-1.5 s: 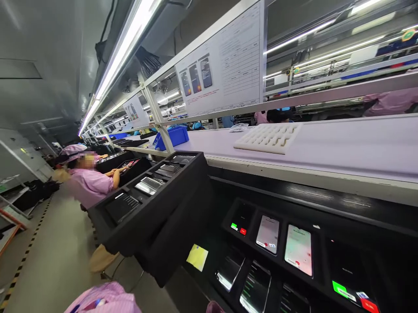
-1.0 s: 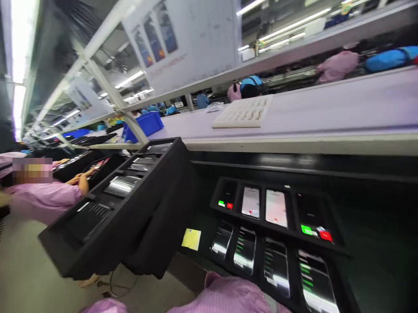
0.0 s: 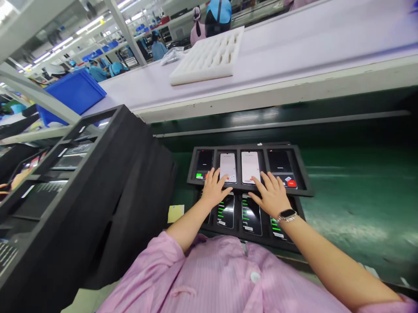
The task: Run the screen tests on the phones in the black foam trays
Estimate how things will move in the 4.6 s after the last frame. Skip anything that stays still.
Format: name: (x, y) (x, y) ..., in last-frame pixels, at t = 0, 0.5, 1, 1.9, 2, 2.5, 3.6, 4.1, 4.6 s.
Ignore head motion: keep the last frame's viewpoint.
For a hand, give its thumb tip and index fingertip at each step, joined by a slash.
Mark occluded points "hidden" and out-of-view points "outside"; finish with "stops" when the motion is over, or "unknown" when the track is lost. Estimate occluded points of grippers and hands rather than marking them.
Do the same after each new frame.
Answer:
left hand: (229, 188)/(227, 176) (206, 182)/(198, 170) (202, 183)/(195, 173) (203, 183)/(196, 173) (203, 183)/(196, 173) (224, 189)/(221, 175) (211, 229)/(201, 209) (225, 226)/(221, 213) (222, 222)/(217, 205)
right hand: (251, 190)/(252, 179) (270, 193)/(278, 180) (237, 193)/(239, 179) (228, 189)/(230, 174) (233, 189)/(237, 171) (246, 194)/(252, 176) (261, 243)/(260, 227) (251, 233)/(255, 222) (245, 227)/(250, 211)

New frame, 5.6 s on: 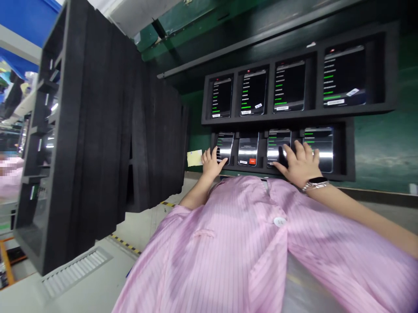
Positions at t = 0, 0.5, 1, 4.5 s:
right hand: (276, 161)/(286, 146) (312, 166)/(333, 153) (310, 166)/(326, 153) (341, 163)/(349, 156)

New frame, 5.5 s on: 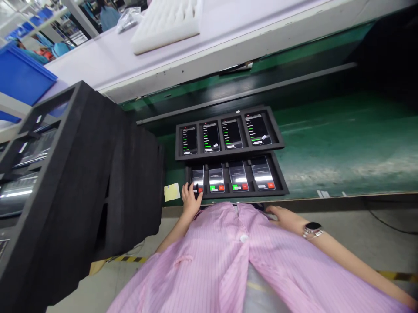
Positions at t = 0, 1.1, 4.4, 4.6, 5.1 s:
left hand: (199, 192)/(193, 184) (202, 196)/(194, 185) (201, 207)/(202, 213) (206, 196)/(205, 191) (214, 191)/(210, 179)
right hand: (266, 219)/(264, 213) (251, 198)/(254, 183) (252, 201)/(251, 205) (243, 192)/(243, 185) (236, 189)/(237, 176)

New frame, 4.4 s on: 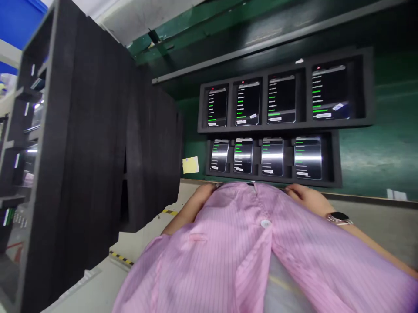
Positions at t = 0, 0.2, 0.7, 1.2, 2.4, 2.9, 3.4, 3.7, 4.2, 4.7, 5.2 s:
left hand: (224, 187)/(224, 193) (230, 176)/(228, 169) (240, 171)/(236, 157) (222, 167)/(211, 155) (221, 171)/(213, 161) (208, 173)/(205, 158) (215, 163)/(216, 157) (225, 143)/(227, 144) (229, 139)/(227, 141) (255, 137)/(249, 138) (244, 142)/(242, 141)
right hand: (287, 188)/(283, 192) (278, 178)/(278, 169) (268, 173)/(272, 158) (293, 175)/(310, 160) unknown

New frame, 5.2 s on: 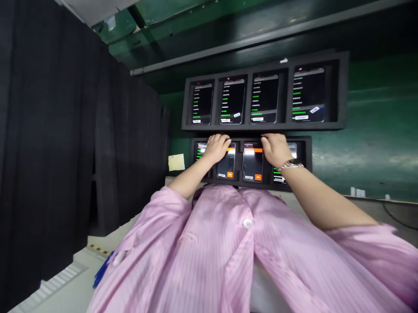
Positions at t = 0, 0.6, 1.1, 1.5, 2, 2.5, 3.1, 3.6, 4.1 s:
left hand: (228, 140)/(228, 139) (211, 176)/(204, 162) (225, 171)/(222, 160) (225, 169)/(222, 156) (224, 170)/(221, 157) (202, 168)/(194, 157) (202, 167)/(195, 157) (200, 171)/(189, 160) (192, 166)/(181, 154)
right hand: (263, 139)/(260, 137) (278, 185)/(295, 169) (255, 172)/(258, 162) (252, 169)/(254, 158) (247, 174)/(252, 160) (252, 172)/(258, 158) (277, 175)/(294, 160) (292, 176)/(313, 168) (333, 169)/(343, 163)

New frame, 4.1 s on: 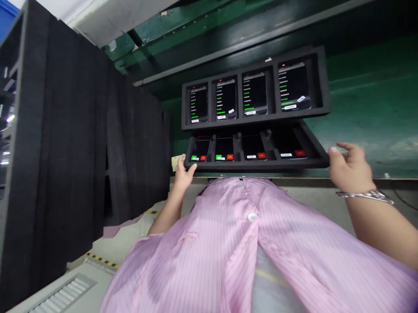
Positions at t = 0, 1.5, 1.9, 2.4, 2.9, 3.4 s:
left hand: (194, 164)/(183, 154) (185, 161)/(191, 160) (190, 159)/(192, 158) (207, 176)/(199, 164) (207, 177)/(200, 165) (224, 176)/(224, 164)

